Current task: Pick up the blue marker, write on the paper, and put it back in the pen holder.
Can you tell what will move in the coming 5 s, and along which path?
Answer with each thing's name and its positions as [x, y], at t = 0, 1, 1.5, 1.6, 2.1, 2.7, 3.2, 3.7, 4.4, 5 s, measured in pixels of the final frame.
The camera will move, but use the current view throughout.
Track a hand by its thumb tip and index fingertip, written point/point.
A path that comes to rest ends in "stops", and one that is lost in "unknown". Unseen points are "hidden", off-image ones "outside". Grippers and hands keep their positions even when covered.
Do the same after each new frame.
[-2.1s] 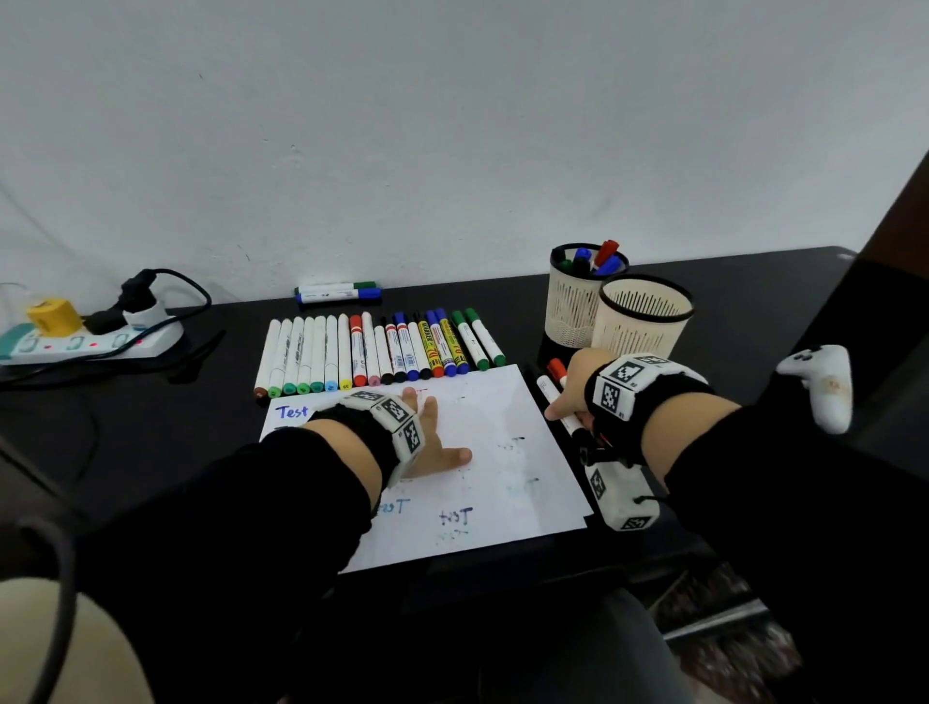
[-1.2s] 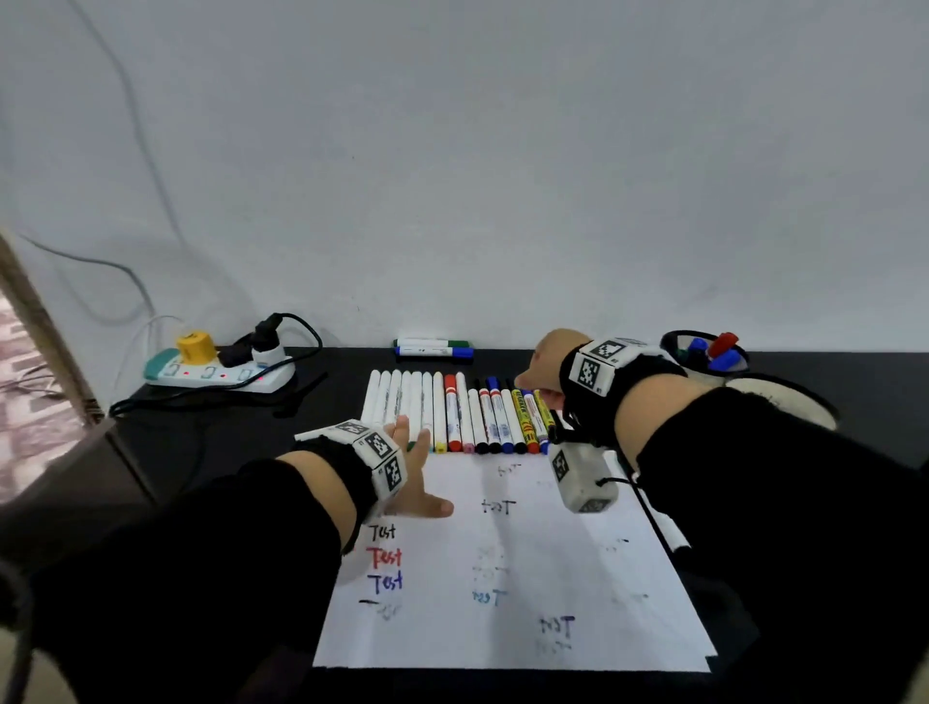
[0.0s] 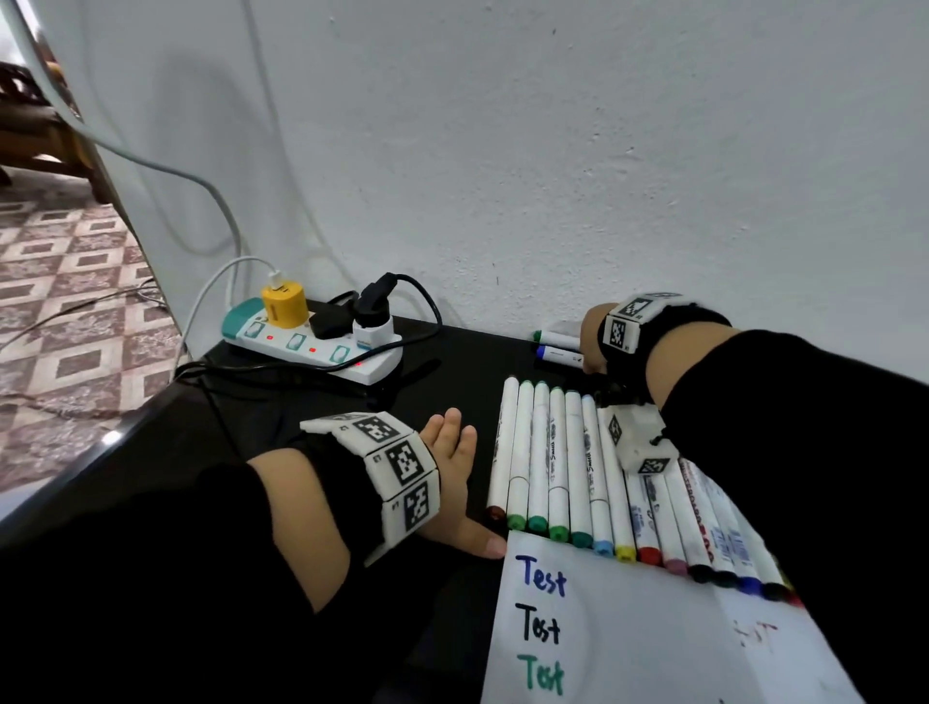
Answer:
blue marker: [572, 359] [626, 340] [727, 416] [750, 448] [878, 543] [815, 631] [858, 551] outside [723, 668] outside
blue marker cap: hidden [679, 397] [683, 557] [706, 575] outside outside outside [559, 688] [496, 581] [504, 579]
left hand: [498, 546]/[469, 422] [525, 524]/[467, 406] [824, 649]/[752, 607] outside/[788, 694] outside outside outside outside [527, 662]/[503, 627] [530, 644]/[496, 614]
right hand: [586, 365]/[584, 342] [624, 355]/[653, 368] [770, 460]/[819, 520] [822, 512]/[866, 577] [921, 687]/outside outside [837, 647]/outside outside outside outside

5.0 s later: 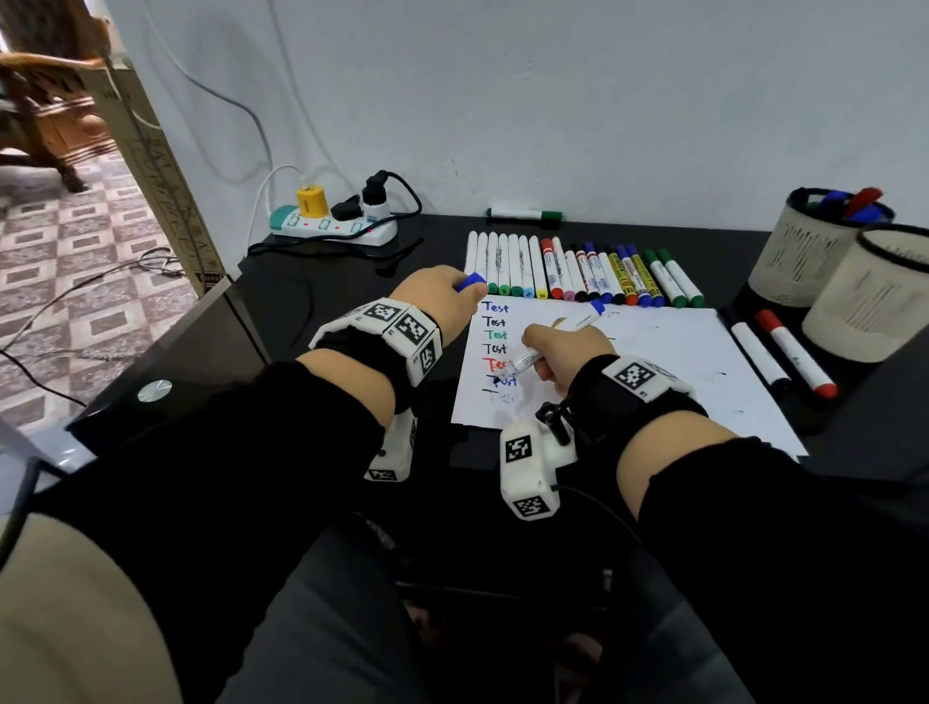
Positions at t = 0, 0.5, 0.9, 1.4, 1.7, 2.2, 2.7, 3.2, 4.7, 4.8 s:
blue marker: [549, 340] [538, 345] [550, 343] [554, 345] [553, 345] [555, 344] [564, 342] [580, 340] [572, 344] [572, 344]
right hand: [523, 338]/[535, 365] [506, 338]/[526, 375] [522, 342]/[536, 363] [524, 345]/[541, 354] [522, 347]/[542, 354] [531, 349]/[552, 351] [540, 348]/[560, 350] [547, 322]/[558, 354] [544, 355]/[564, 357] [543, 357]/[563, 359]

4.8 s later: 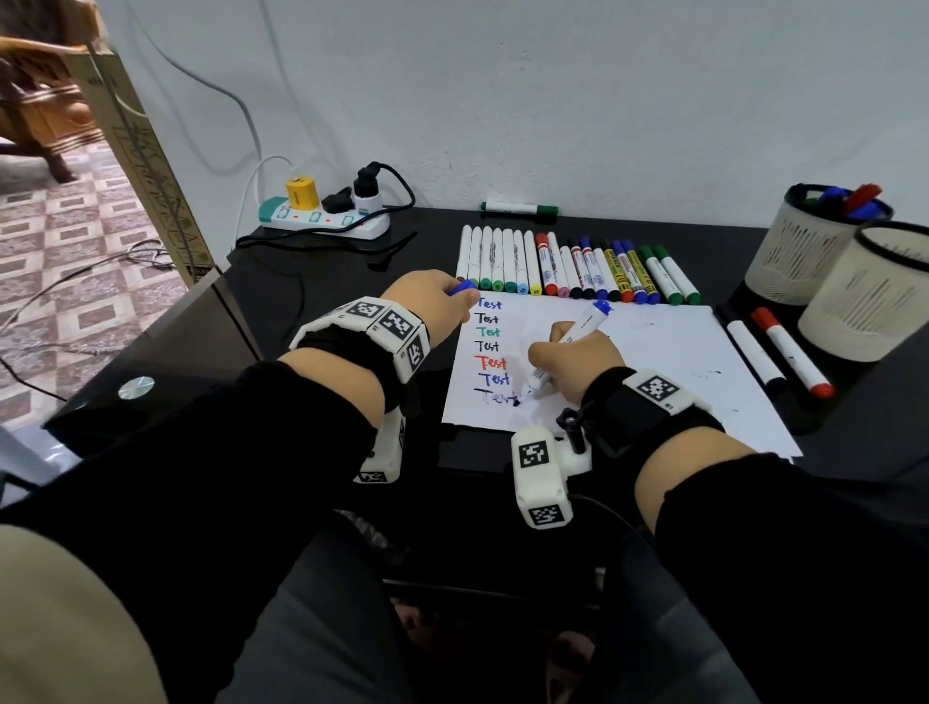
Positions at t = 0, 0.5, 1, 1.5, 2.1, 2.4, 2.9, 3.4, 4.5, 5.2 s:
blue marker: [566, 343] [572, 339] [567, 342] [556, 351] [558, 349] [562, 347] [556, 344] [564, 338] [534, 346] [623, 270]
blue marker cap: [463, 287] [463, 287] [463, 288] [464, 287] [464, 287] [463, 287] [458, 283] [465, 287] [463, 286] [497, 293]
left hand: [473, 283]/[465, 303] [472, 282]/[465, 303] [474, 284]/[466, 307] [472, 282]/[464, 307] [473, 284]/[465, 307] [473, 283]/[466, 305] [468, 281]/[461, 302] [473, 283]/[466, 306] [475, 284]/[467, 307] [510, 297]/[503, 288]
right hand: [536, 355]/[556, 357] [532, 332]/[558, 350] [519, 334]/[552, 354] [514, 349]/[540, 360] [528, 362]/[549, 364] [527, 352]/[547, 358] [523, 366]/[544, 365] [527, 341]/[546, 354] [493, 347]/[517, 358] [578, 251]/[590, 276]

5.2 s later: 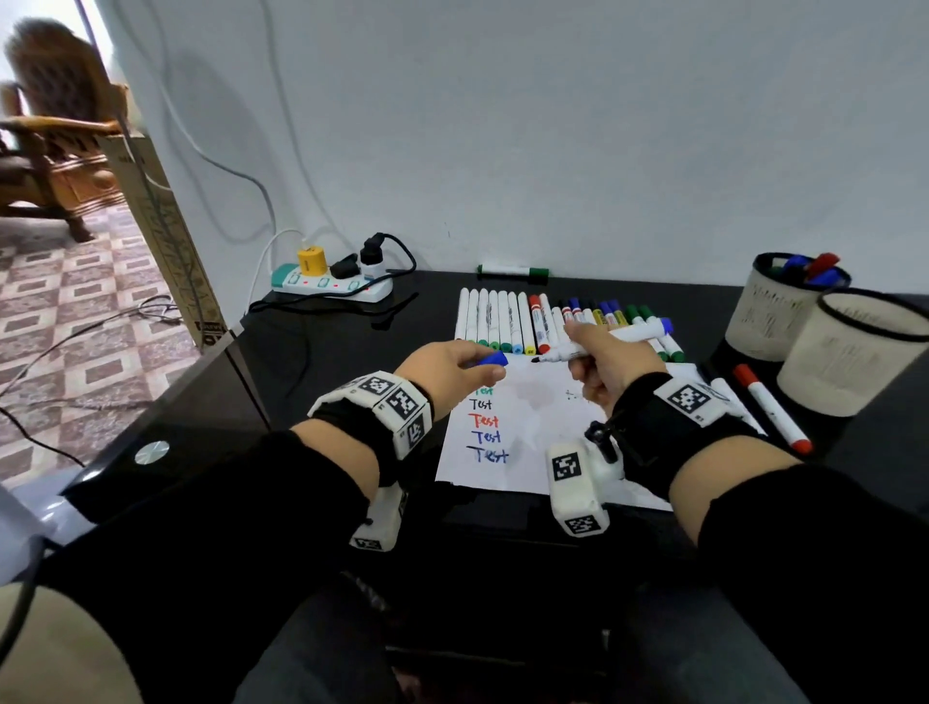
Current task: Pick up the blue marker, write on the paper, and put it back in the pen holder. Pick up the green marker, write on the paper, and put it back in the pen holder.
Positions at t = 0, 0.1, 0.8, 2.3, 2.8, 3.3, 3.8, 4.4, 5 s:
blue marker: [605, 340] [611, 324] [636, 289] [853, 222] [831, 253] [815, 263] [801, 262] stops
blue marker cap: [492, 360] [501, 359] [572, 324] [865, 212] [840, 237] [820, 257] [802, 260] stops
left hand: [504, 364]/[498, 354] [514, 364]/[509, 354] [569, 321]/[580, 344] [700, 403]/[688, 354] [699, 452]/[686, 381] [697, 453]/[684, 382] [698, 451]/[682, 382] [688, 436]/[671, 368] [529, 367]/[508, 311]
right hand: [564, 322]/[576, 345] [568, 311]/[592, 333] [584, 292]/[618, 307] [842, 232]/[833, 222] [821, 255]/[821, 268] [815, 263]/[825, 259] [813, 264]/[813, 267] [813, 238]/[813, 253] [578, 247]/[593, 255]

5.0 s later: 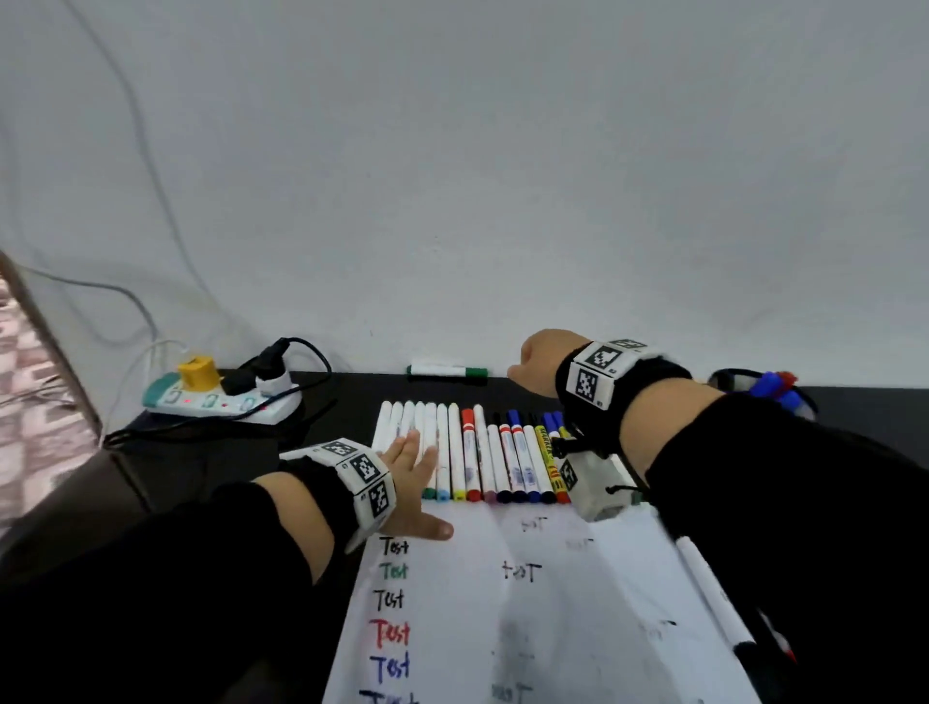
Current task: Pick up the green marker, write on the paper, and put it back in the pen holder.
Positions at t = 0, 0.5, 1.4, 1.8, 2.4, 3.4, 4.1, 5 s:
green marker: [447, 370] [447, 370] [439, 375] [435, 377] [455, 364] [451, 378] [471, 372] [562, 411]
green marker cap: [476, 373] hidden hidden hidden [458, 409] [400, 469] [401, 445] [306, 553]
left hand: [451, 528]/[430, 442] [400, 512]/[388, 428] [396, 515]/[393, 429] [396, 514]/[391, 429] [417, 435]/[393, 386] [405, 445]/[435, 496] [408, 453]/[388, 475] [315, 538]/[302, 604]
right hand: [509, 367]/[529, 372] [427, 361]/[447, 364] unknown

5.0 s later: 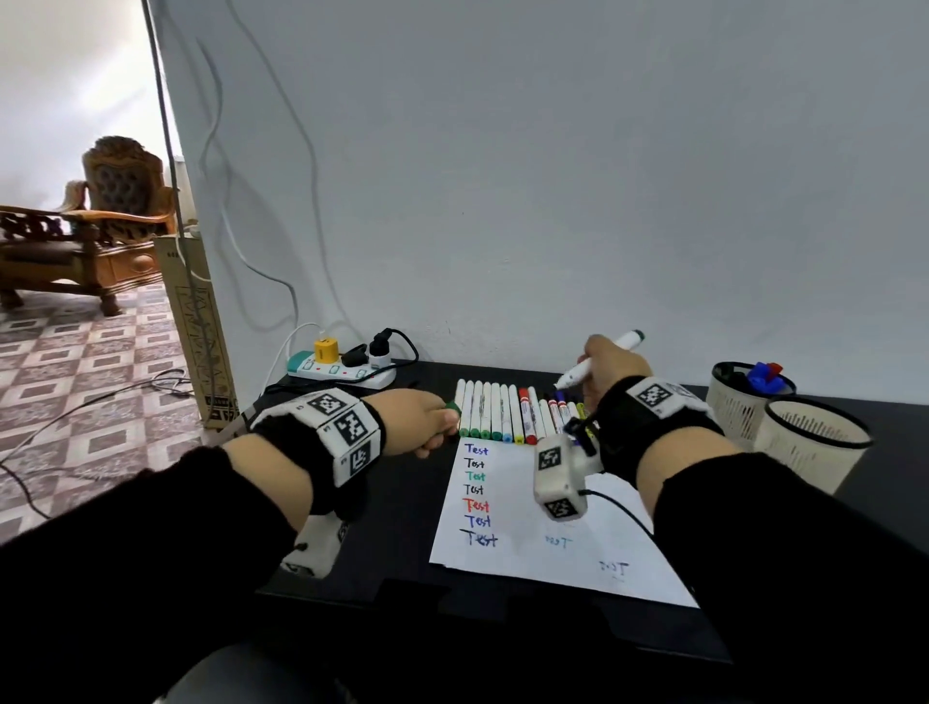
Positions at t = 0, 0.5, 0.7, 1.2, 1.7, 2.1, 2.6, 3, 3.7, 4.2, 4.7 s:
green marker: [599, 360] [569, 439] [557, 477] [525, 504] [516, 510] [524, 509] [526, 511] [528, 512] [537, 509] [539, 509] [557, 495]
green marker cap: [453, 411] [451, 425] [461, 431] [465, 433] stops
left hand: [455, 407]/[452, 433] [463, 423]/[462, 445] [473, 429]/[469, 442] [476, 428]/[472, 437] [475, 432]/[469, 447] [475, 435]/[470, 452] stops
right hand: [583, 344]/[571, 368] [540, 429]/[559, 445] [529, 470]/[540, 483] [499, 498]/[514, 520] [485, 494]/[510, 527] [493, 502]/[511, 517] [499, 510]/[522, 518] [504, 513]/[526, 518] [516, 511]/[535, 517] [516, 513]/[533, 514] [533, 489]/[549, 499]

